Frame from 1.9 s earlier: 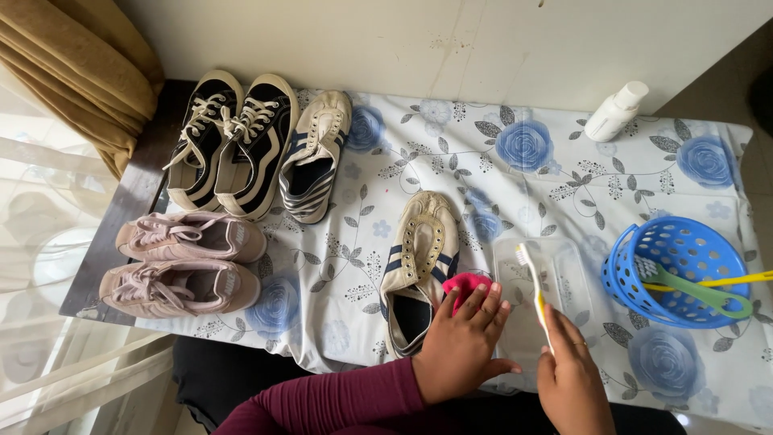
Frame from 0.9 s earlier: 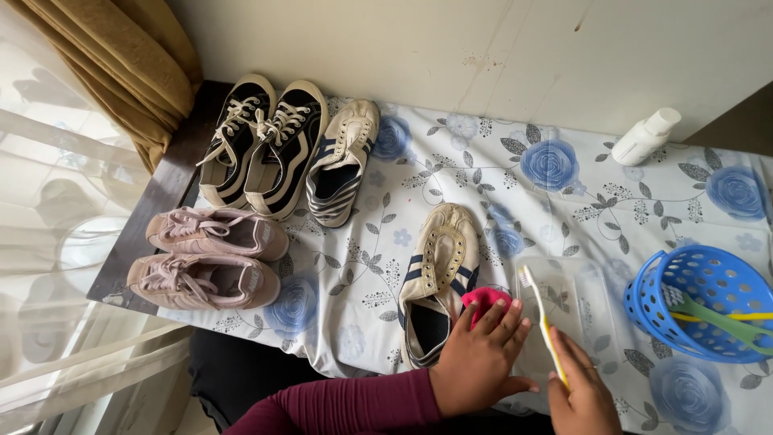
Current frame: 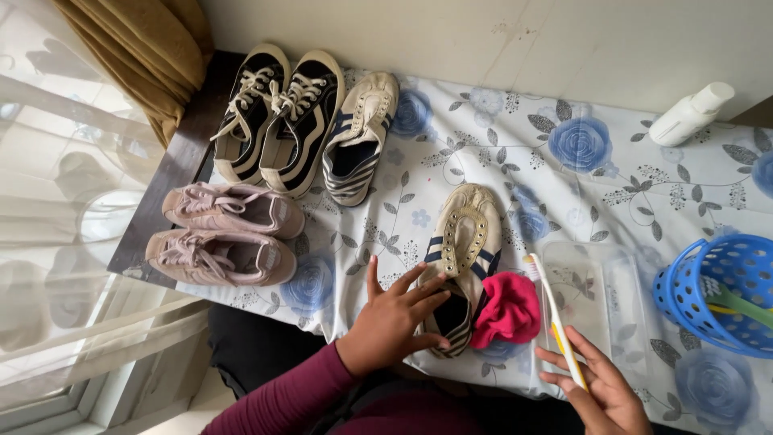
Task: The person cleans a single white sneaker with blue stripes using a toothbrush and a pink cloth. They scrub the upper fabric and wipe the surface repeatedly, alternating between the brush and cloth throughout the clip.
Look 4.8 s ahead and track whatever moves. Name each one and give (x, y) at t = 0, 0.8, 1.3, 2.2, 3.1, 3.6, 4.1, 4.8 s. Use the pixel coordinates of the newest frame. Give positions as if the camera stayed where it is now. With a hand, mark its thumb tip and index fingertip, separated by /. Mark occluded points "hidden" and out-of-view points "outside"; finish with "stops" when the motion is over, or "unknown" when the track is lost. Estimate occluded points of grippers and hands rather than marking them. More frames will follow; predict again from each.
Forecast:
white and yellow toothbrush: (556, 318) (499, 322) (494, 345) (499, 346) (502, 328) (504, 344) (498, 324) (493, 323)
left hand: (449, 348)/(448, 292) (452, 350)/(425, 327) (454, 338)/(441, 335) (454, 346)/(447, 343) (457, 346)/(448, 344) stops
right hand: (565, 379)/(569, 329) (503, 369)/(496, 356) (529, 410)/(502, 354) (565, 397)/(507, 355) (578, 367)/(509, 332) (581, 388)/(513, 346) (566, 368)/(503, 330) (556, 363)/(498, 328)

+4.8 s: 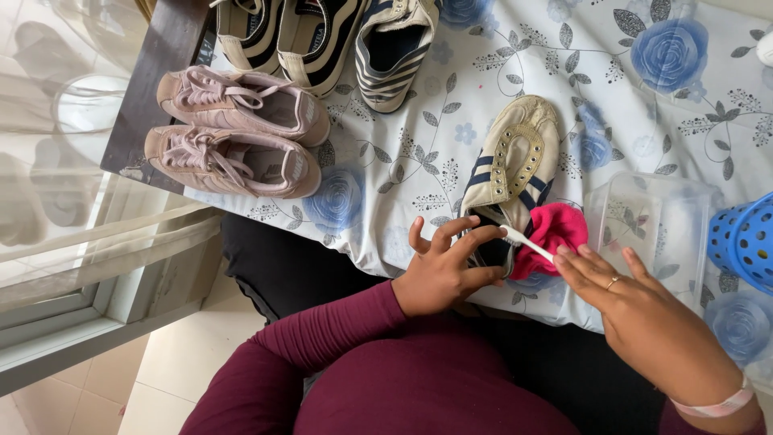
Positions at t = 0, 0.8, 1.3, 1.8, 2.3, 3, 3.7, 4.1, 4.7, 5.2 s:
white and yellow toothbrush: (546, 254) (539, 283) (533, 286) (535, 276) (530, 277) (538, 259) (537, 278) (519, 288) (528, 295) (536, 288)
left hand: (508, 275)/(501, 270) (499, 276)/(475, 268) (502, 272)/(475, 271) (502, 269)/(474, 272) (502, 271)/(476, 271) (499, 275)/(485, 272) (494, 270)/(479, 268) (494, 266)/(477, 267) (496, 268)/(480, 267) (482, 261)/(477, 266)
right hand: (609, 299)/(555, 260) (612, 334)/(554, 287) (585, 352)/(542, 297) (577, 339)/(547, 287) (579, 337)/(544, 286) (599, 314)/(549, 270) (591, 342)/(549, 290) (551, 352)/(529, 302) (568, 365)/(541, 313) (600, 329)/(552, 299)

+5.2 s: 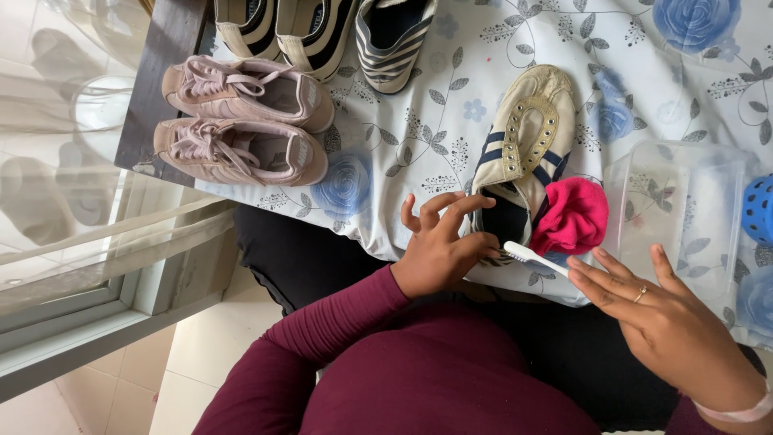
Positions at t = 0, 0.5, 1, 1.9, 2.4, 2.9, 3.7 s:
white and yellow toothbrush: (553, 266) (552, 263) (568, 260) (544, 243) (523, 238) (518, 221) (534, 201)
left hand: (495, 240)/(489, 245) (496, 243)/(485, 247) (497, 245)/(486, 246) (509, 256)/(504, 253) (493, 249)/(479, 250) (505, 248)/(493, 251) (489, 237)/(477, 195)
right hand: (622, 306)/(570, 275) (609, 290)/(567, 264) (640, 289)/(586, 263) (605, 269)/(558, 246) (587, 256)/(536, 237) (592, 245)/(528, 223) (595, 232)/(544, 208)

